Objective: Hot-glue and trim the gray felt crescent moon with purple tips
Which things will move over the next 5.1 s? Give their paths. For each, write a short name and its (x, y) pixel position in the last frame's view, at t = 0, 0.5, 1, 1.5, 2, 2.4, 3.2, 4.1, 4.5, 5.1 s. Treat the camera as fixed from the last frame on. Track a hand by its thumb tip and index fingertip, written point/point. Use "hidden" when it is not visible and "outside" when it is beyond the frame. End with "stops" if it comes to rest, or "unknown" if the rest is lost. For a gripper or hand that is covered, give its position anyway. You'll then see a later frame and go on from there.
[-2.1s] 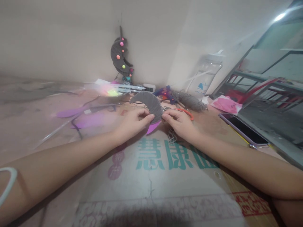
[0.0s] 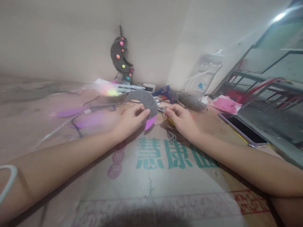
gray crescent moon with purple tip: (149, 103) (149, 103) (151, 103) (153, 102) (152, 106) (152, 106) (155, 103) (140, 101) (144, 102) (143, 102)
left hand: (150, 110)/(143, 118) (150, 110)/(143, 119) (153, 114)/(148, 121) (153, 114)/(149, 123) (153, 114)/(147, 122) (152, 113)/(147, 122) (153, 113)/(150, 114) (149, 109)/(148, 113) stops
right hand: (166, 110)/(167, 116) (166, 112)/(165, 112) (157, 120)/(159, 121) (159, 118)/(164, 125) (163, 110)/(162, 120) (164, 113)/(163, 117) (161, 117)/(163, 121) (177, 102)/(177, 99) (175, 100)/(176, 90) (166, 97)/(167, 99)

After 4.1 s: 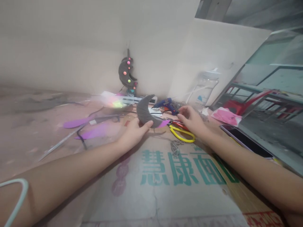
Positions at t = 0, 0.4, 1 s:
right hand: (178, 115)/(179, 112) (176, 111)/(177, 102) (167, 109)/(169, 110)

